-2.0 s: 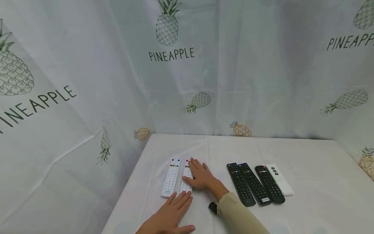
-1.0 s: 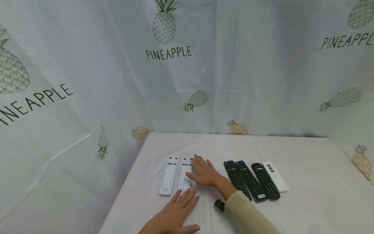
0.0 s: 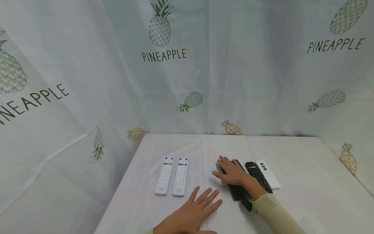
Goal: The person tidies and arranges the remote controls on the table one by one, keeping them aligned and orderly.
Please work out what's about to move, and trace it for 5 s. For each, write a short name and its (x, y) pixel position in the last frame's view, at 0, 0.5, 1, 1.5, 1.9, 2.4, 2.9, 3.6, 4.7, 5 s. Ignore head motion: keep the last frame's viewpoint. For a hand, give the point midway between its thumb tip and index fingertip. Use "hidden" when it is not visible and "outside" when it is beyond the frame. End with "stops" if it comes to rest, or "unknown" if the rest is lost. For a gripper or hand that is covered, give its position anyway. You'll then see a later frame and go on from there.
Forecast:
long black remote control: (231, 181) (231, 181) (232, 180) (232, 180) (231, 180) (231, 180) (230, 180) (226, 180) (218, 180) (218, 180)
left hand: (220, 220) (235, 224) (240, 221) (242, 220) (242, 221) (242, 219) (242, 218) (236, 218) (225, 218) (228, 215)

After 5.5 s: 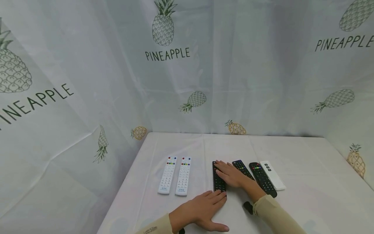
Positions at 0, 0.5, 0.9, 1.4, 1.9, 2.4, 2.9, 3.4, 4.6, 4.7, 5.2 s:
long black remote control: (219, 180) (216, 180) (213, 179) (209, 179) (207, 178) (206, 178) (204, 178) stops
right hand: (217, 170) (213, 170) (209, 170) (206, 170) (204, 169) (202, 169) (202, 169) stops

